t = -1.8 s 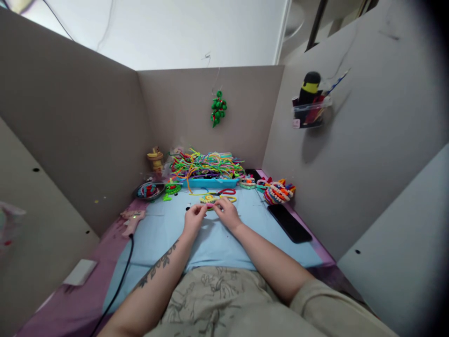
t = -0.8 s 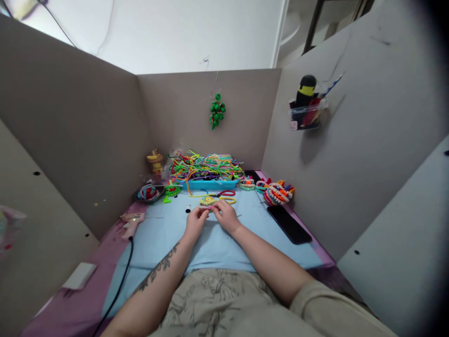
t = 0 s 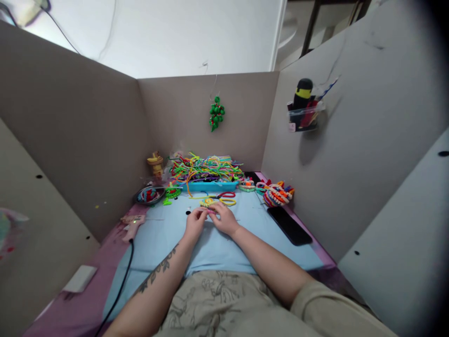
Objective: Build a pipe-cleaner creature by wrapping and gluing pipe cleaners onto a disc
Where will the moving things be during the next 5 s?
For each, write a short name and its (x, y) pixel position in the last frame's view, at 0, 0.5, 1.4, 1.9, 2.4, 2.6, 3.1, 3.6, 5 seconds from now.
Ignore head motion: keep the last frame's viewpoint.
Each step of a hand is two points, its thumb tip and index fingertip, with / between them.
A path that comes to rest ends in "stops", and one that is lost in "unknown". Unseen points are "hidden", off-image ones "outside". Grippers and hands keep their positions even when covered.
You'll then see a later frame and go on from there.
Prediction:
pink pipe cleaner: (210, 212) (210, 209) (210, 212) (210, 211) (211, 213) (211, 214) (214, 216) (214, 217) (214, 223)
thin metal rod: hidden hidden hidden hidden hidden hidden (208, 215) (209, 216) (209, 225)
right hand: (210, 213)/(208, 210) (214, 208)/(212, 210) (210, 213)/(208, 213) (213, 209)/(211, 211) (212, 212)/(212, 214) (212, 214)/(211, 216) (219, 177)/(220, 175) (229, 162)/(225, 161) (223, 215)/(210, 215)

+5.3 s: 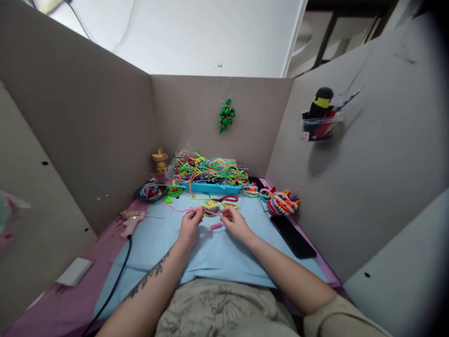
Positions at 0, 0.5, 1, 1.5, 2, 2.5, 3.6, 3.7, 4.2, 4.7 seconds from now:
pink pipe cleaner: (193, 211) (196, 213) (186, 236) (174, 244) (147, 262) (146, 263) stops
thin metal rod: (210, 228) (210, 228) (208, 227) (207, 225) (208, 219) hidden hidden hidden hidden hidden
left hand: (202, 210)/(205, 211) (201, 210)/(203, 216) (204, 219)/(210, 208) (202, 216)/(207, 215) (205, 220)/(210, 218) (209, 221)/(211, 222) (209, 217)/(207, 224) (209, 217)/(207, 225) (211, 222)/(210, 225) (212, 222)/(208, 225)
right hand: (222, 217)/(220, 215) (223, 216)/(226, 220) (209, 220)/(208, 221) (211, 217)/(208, 214) (210, 222)/(208, 222) (210, 222)/(211, 223) (210, 221)/(208, 223) stops

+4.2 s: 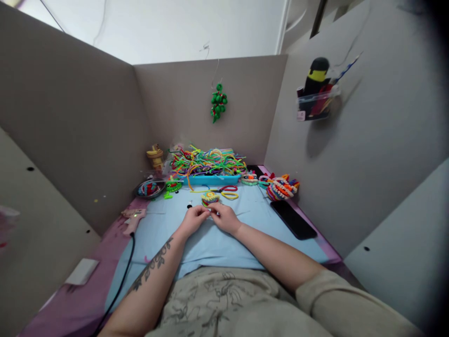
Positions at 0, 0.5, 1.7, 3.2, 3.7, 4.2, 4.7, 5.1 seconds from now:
pink pipe cleaner: (147, 259) (147, 260) (145, 262) (145, 261) (207, 214) (208, 208) stops
right hand: (212, 214)/(206, 209) (212, 214)/(206, 211) (210, 214)/(210, 217) (212, 215)/(211, 214) (218, 211)/(218, 211) (213, 207)/(210, 206) (212, 207)/(207, 206) (212, 210)/(207, 203)

